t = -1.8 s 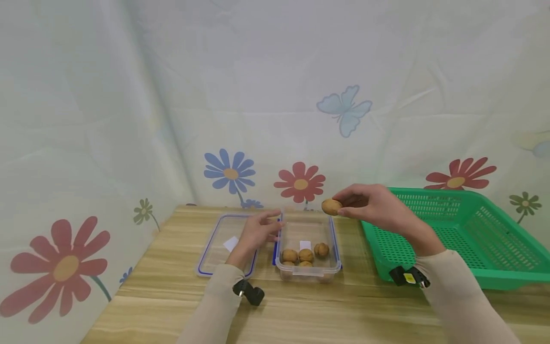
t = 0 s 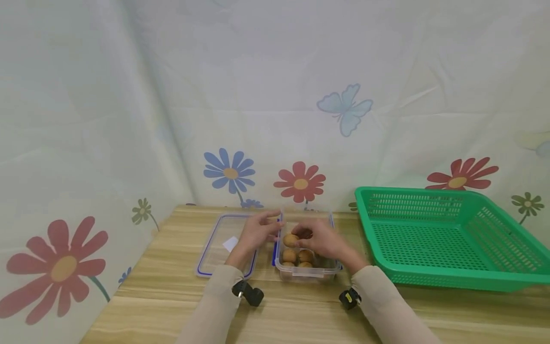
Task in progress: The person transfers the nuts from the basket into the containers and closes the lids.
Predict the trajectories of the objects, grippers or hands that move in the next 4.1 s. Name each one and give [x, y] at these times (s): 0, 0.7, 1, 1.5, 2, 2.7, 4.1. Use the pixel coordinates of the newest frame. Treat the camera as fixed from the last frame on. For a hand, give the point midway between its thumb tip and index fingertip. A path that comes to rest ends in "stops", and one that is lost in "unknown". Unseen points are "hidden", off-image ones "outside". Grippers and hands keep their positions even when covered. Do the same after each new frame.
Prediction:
left hand: [276, 215] [276, 216] [276, 216] [276, 216] [274, 213] [242, 207] [209, 229]
right hand: [288, 238] [289, 240] [289, 241] [290, 234] [288, 222] [264, 214] [245, 241]

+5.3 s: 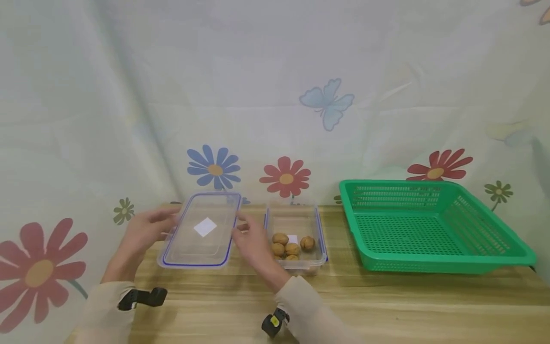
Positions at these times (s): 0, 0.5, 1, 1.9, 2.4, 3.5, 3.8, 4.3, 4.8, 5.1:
clear plastic lid with blue trim: [204, 228] [226, 219] [262, 212] [292, 210] [293, 199] [294, 196] [294, 202] [295, 210] [294, 218] [294, 222]
left hand: [178, 210] [196, 202] [231, 197] [257, 196] [259, 197] [262, 194] [262, 191] [267, 199] [267, 208] [267, 212]
right hand: [231, 220] [254, 208] [288, 201] [315, 199] [316, 197] [317, 194] [317, 190] [313, 198] [311, 208] [310, 212]

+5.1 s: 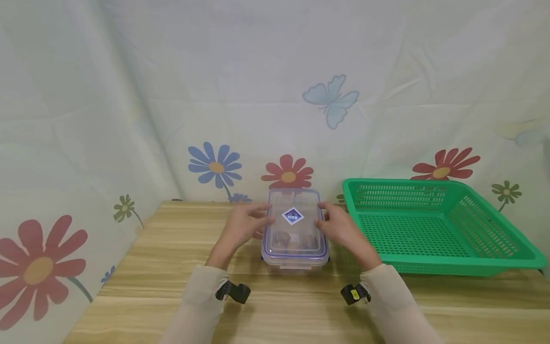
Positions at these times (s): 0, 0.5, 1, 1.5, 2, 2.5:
clear plastic lid with blue trim: [295, 222] [294, 223] [292, 225] [286, 226] stops
left hand: [267, 211] [268, 213] [266, 214] [260, 214] stops

